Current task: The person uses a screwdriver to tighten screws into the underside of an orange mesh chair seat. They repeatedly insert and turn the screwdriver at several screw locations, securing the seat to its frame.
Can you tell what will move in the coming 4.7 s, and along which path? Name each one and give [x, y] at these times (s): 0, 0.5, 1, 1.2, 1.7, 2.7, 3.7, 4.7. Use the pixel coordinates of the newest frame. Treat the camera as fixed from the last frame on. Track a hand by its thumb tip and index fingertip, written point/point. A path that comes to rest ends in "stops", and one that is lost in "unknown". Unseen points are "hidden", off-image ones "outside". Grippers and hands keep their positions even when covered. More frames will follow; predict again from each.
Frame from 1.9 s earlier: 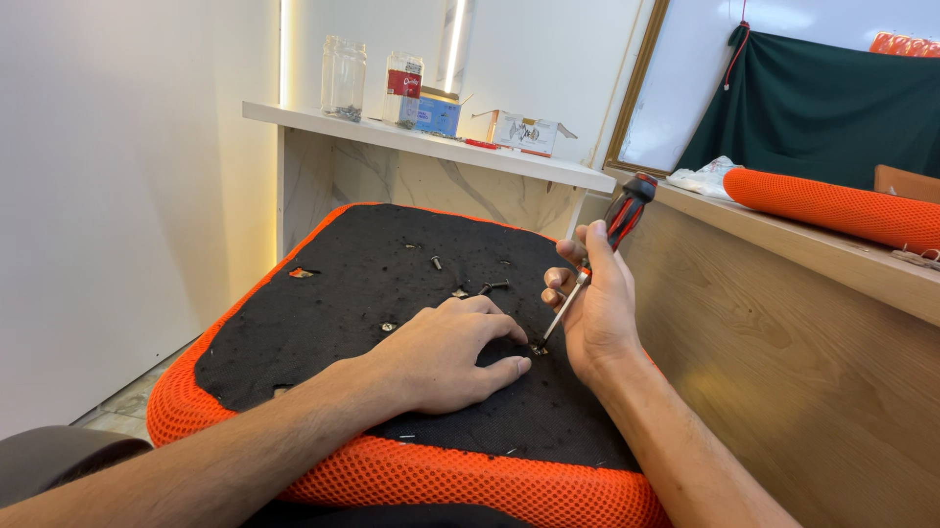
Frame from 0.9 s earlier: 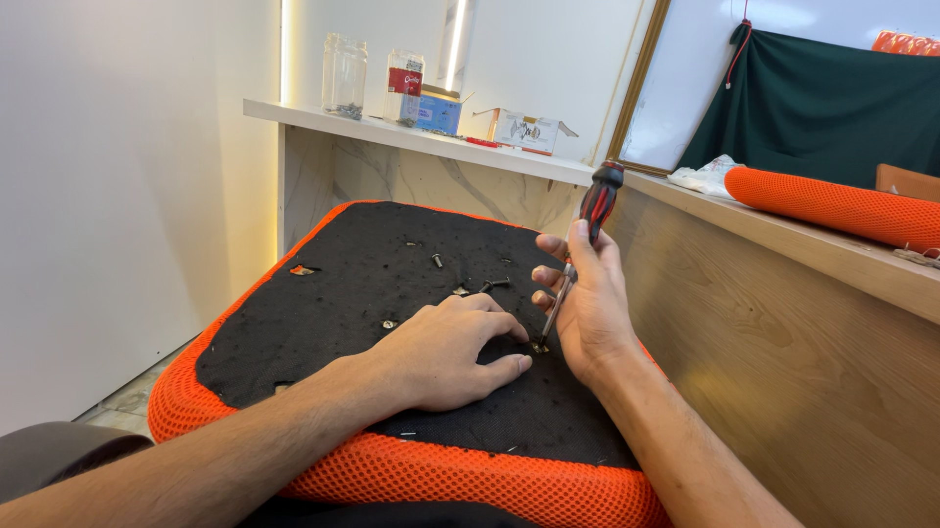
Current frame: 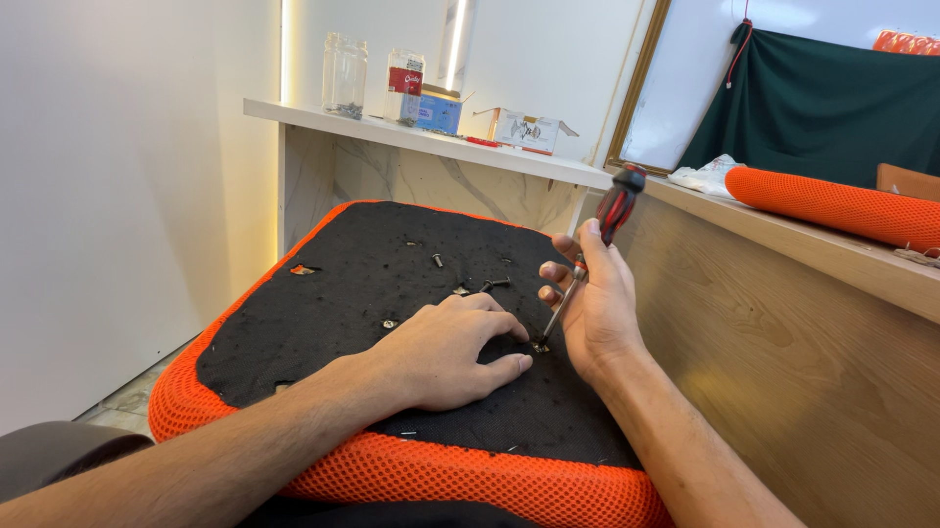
right hand: [599, 224]/[576, 234] [590, 226]/[575, 238] [604, 226]/[579, 231] [612, 225]/[569, 217] [603, 225]/[572, 221] [596, 220]/[566, 223] [574, 221]/[564, 228] [605, 223]/[576, 224]

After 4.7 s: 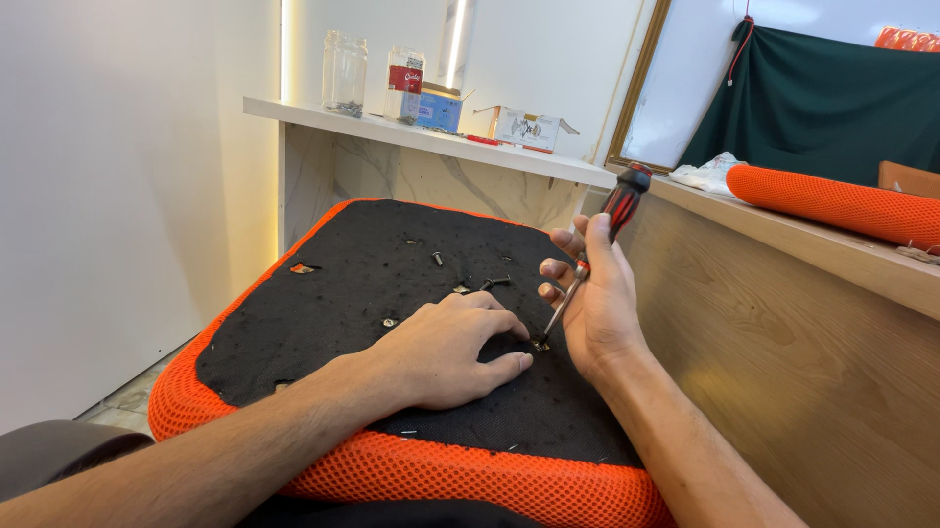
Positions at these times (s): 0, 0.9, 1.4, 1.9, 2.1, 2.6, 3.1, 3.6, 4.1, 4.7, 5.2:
red and black screwdriver: [596, 246] [579, 240] [586, 243] [577, 240] [577, 240] [597, 246] [589, 241] [598, 250] [585, 242] [600, 250] [601, 250]
right hand: [607, 221]/[578, 223] [604, 219]/[572, 227] [610, 220]/[565, 218] [608, 220]/[561, 220] [585, 223]/[577, 225] [574, 228]/[579, 231] [620, 226]/[577, 218] [605, 221]/[588, 230] [585, 221]/[578, 228] stops

